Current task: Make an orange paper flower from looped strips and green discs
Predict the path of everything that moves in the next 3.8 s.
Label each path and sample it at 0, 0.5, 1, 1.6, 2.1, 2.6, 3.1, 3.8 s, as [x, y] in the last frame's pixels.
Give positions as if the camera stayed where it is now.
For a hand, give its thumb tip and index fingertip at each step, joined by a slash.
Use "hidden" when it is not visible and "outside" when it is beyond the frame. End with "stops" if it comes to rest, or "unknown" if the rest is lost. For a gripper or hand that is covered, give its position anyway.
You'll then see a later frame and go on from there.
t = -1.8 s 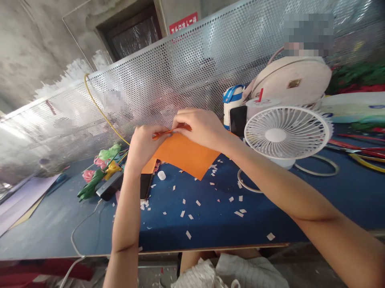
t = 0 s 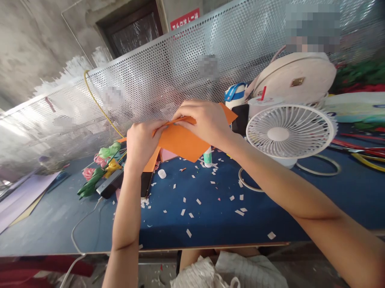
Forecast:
orange paper sheet: [182, 140] [179, 136] [177, 132] stops
left hand: [162, 125]/[171, 123] [163, 126]/[173, 122] [162, 125]/[172, 123] [164, 127]/[172, 124] [159, 127]/[169, 125] [152, 127]/[157, 124] [149, 126]/[156, 123] [155, 128]/[160, 128]
right hand: [177, 118]/[174, 124] [176, 119]/[175, 124] [175, 120]/[173, 124] [177, 120]/[175, 123] [177, 122]/[174, 124] [186, 109]/[182, 110] [189, 109]/[184, 112] [186, 112]/[179, 118]

